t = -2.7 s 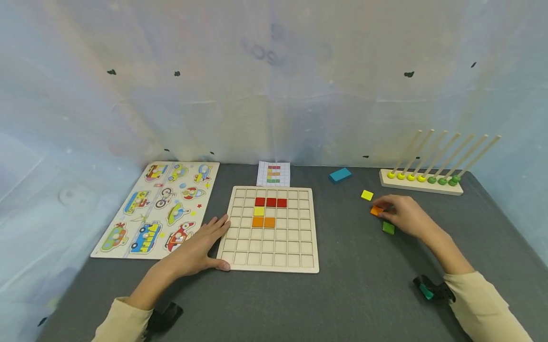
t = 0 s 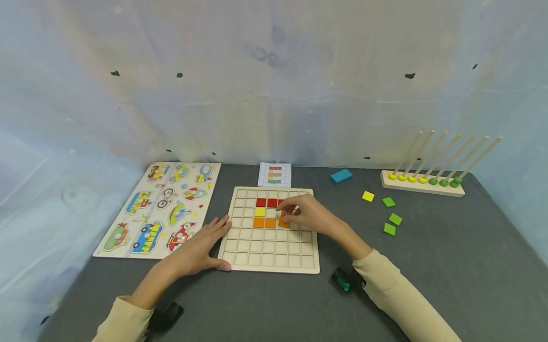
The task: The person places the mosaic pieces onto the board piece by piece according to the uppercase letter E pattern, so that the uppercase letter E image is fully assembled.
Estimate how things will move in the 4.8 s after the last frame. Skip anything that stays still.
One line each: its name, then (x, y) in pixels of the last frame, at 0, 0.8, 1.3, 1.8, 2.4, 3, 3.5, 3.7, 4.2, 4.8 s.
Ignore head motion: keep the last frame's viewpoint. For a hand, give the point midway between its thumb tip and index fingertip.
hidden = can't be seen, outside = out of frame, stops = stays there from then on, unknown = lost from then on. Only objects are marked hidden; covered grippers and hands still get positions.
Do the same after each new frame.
yellow square tile: (368, 196) (368, 196) (368, 196) (367, 195) (365, 199) (350, 208) (333, 212) (325, 214) (302, 217) (272, 228)
right hand: (276, 216) (278, 218) (324, 198) (357, 192) (357, 197) (344, 201) (326, 205) (317, 207) (292, 212) (262, 223)

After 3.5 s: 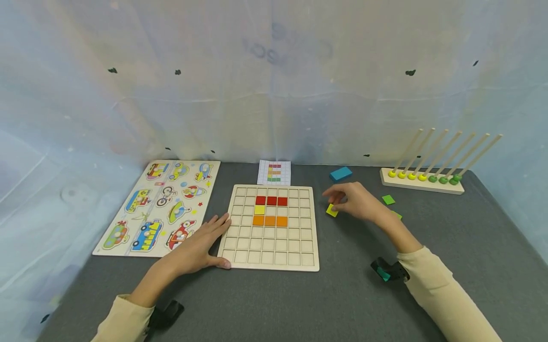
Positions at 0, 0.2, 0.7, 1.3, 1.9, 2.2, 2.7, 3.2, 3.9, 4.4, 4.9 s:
yellow square tile: (332, 210) (324, 212) (302, 215) (272, 226) (256, 233) stops
right hand: (326, 203) (317, 205) (292, 210) (262, 221) (245, 228) (246, 228) (248, 228) (295, 209) (376, 195) (381, 200) (373, 202)

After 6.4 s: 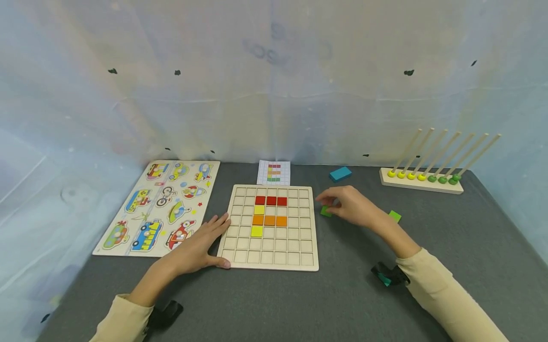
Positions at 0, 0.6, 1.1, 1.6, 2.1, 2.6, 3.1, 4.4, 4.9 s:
green square tile: (326, 211) (297, 221) (271, 232) (254, 244) stops
green square tile: (395, 217) (395, 217) (395, 217) (395, 217) (395, 217) (395, 217) (395, 217) (392, 215) (380, 211)
right hand: (318, 207) (288, 217) (261, 229) (242, 241) (245, 241) (263, 234) (313, 216) (388, 213) (375, 204)

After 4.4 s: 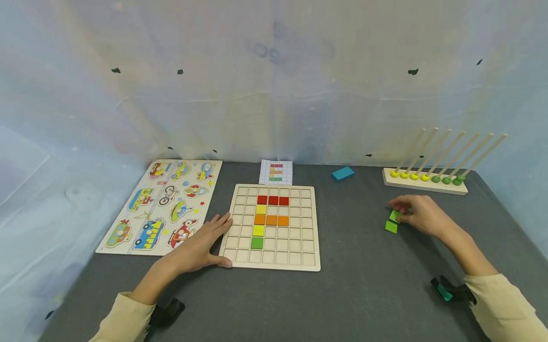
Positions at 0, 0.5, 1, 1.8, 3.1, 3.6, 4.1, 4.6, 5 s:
green square tile: (395, 216) (382, 212) (356, 212) (325, 217) (270, 243) stops
right hand: (391, 213) (377, 204) (352, 206) (319, 210) (260, 239) (260, 241) (293, 229) (362, 218) (383, 224)

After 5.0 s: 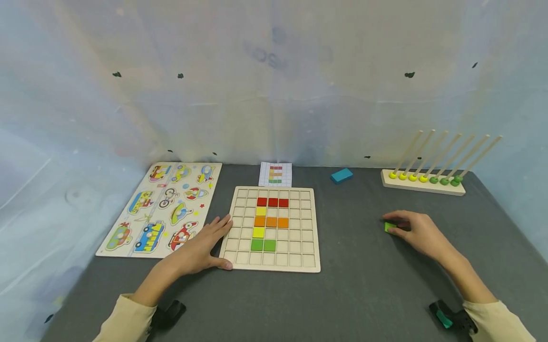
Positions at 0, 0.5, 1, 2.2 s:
green square tile: (390, 227) (380, 232) (354, 231) (295, 239)
right hand: (382, 225) (373, 226) (347, 225) (284, 233)

